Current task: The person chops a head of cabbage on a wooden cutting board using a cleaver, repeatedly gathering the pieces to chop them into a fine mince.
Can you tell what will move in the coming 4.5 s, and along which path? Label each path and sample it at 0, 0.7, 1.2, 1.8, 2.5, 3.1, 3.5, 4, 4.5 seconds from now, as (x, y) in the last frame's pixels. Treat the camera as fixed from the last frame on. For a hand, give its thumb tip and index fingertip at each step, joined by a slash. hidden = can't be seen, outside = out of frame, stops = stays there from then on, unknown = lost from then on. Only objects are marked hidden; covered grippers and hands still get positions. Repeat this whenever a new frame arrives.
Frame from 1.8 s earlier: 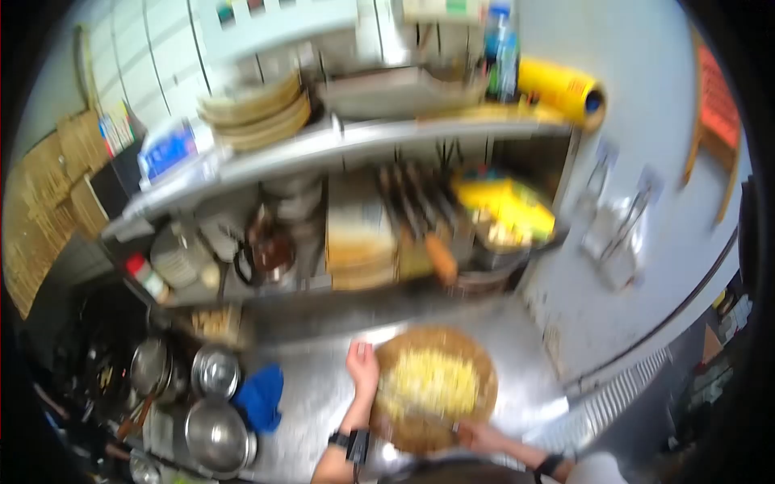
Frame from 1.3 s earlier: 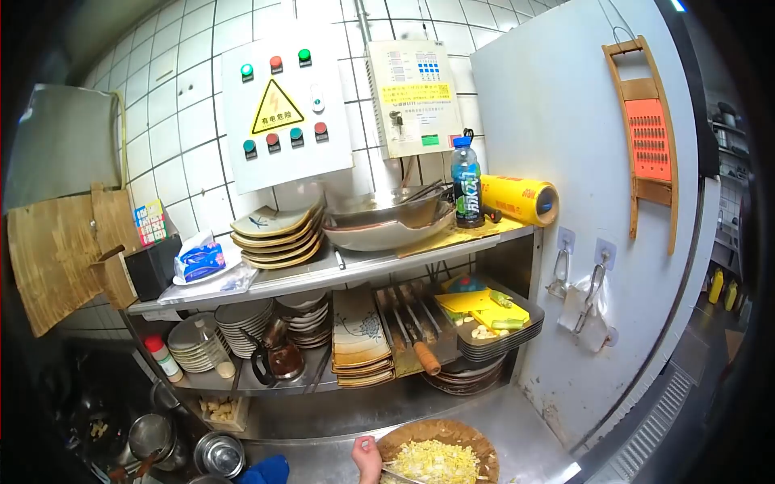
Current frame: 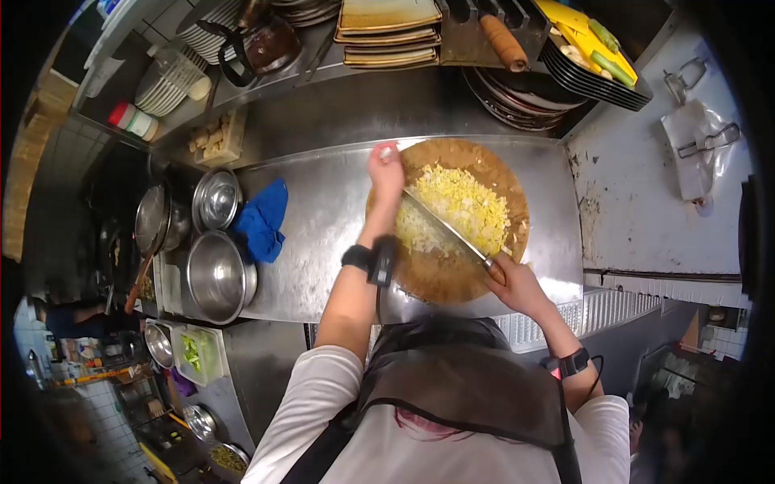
cleaver with wooden handle: (448, 227) (452, 236) (450, 240) (431, 236) (424, 248) (428, 227) (460, 227) (461, 237) (453, 238)
left hand: (400, 143)/(401, 141) (412, 145)/(415, 141) (404, 153)/(409, 151) (374, 165)/(374, 153) (365, 181)/(364, 171) (394, 134)/(396, 133) (417, 139)/(420, 139) (412, 155)/(415, 153) (405, 160)/(409, 157)
right hand: (487, 283)/(495, 266) (484, 289)/(490, 274) (484, 288)/(491, 273) (479, 282)/(483, 264) (480, 282)/(483, 271) (459, 282)/(464, 266) (503, 277)/(508, 260) (504, 279)/(509, 265) (499, 278)/(505, 267)

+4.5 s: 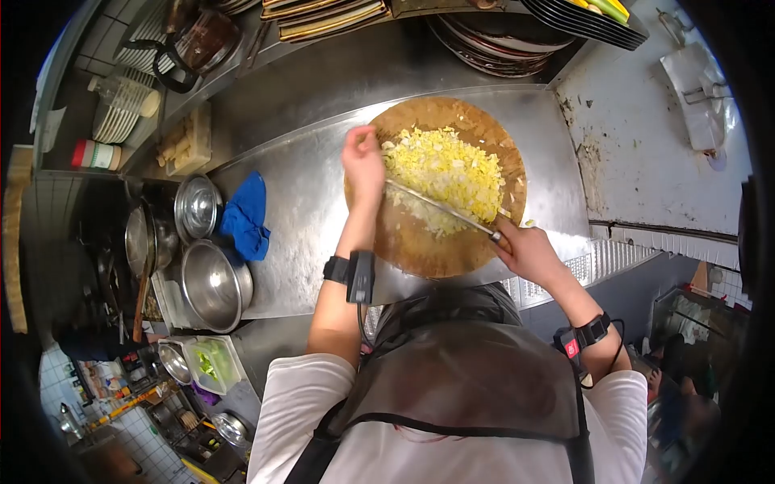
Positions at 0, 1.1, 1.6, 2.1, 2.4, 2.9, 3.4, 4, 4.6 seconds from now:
cleaver with wooden handle: (442, 209) (432, 214) (439, 230) (452, 184) (473, 191) (447, 159) (475, 154) (462, 163) (449, 181)
left hand: (375, 131)/(378, 126) (354, 153)/(355, 149) (356, 168)/(358, 162) (370, 117)/(372, 110) (407, 109)/(412, 104) (370, 103)/(373, 97) (404, 80)/(409, 75) (402, 88)/(408, 84) (377, 114)/(383, 110)
right hand: (499, 247)/(505, 235) (497, 238)/(501, 226) (500, 252)/(502, 240) (518, 214)/(519, 200) (519, 221)/(522, 209) (513, 192)/(516, 178) (520, 191)/(522, 179) (507, 203)/(519, 193) (501, 212)/(510, 202)

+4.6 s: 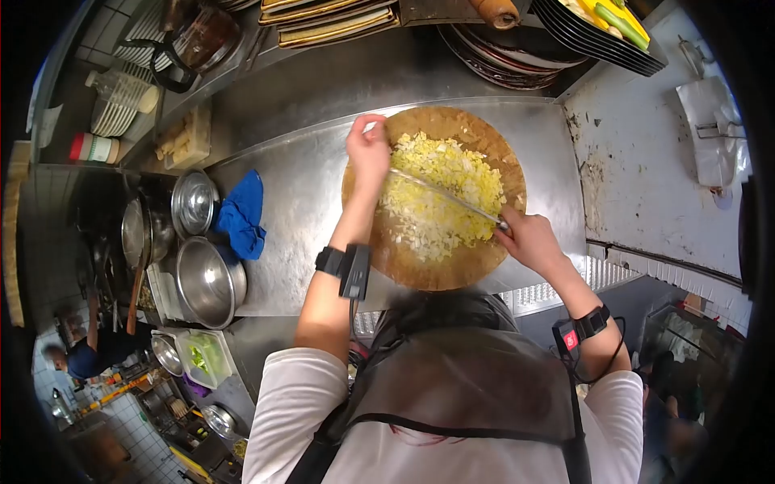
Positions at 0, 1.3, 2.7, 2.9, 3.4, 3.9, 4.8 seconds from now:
cleaver with wooden handle: (448, 197) (450, 228) (515, 185) (492, 193) (443, 181) (415, 179) (468, 135)
pile of chopped cabbage: (441, 195) (441, 195) (449, 197) (444, 199) (425, 201) (415, 202) (429, 198)
left hand: (379, 123)/(385, 119) (381, 157)/(387, 151) (411, 181)/(411, 161) (406, 194)/(404, 170) (396, 192)/(383, 165) (388, 193)/(352, 165) (384, 180)/(367, 158)
right hand: (498, 232)/(508, 222) (499, 255)/(506, 243) (527, 257)/(540, 257) (494, 267)/(508, 266) (466, 256)/(484, 253) (453, 241)/(467, 242) (507, 205)/(519, 203)

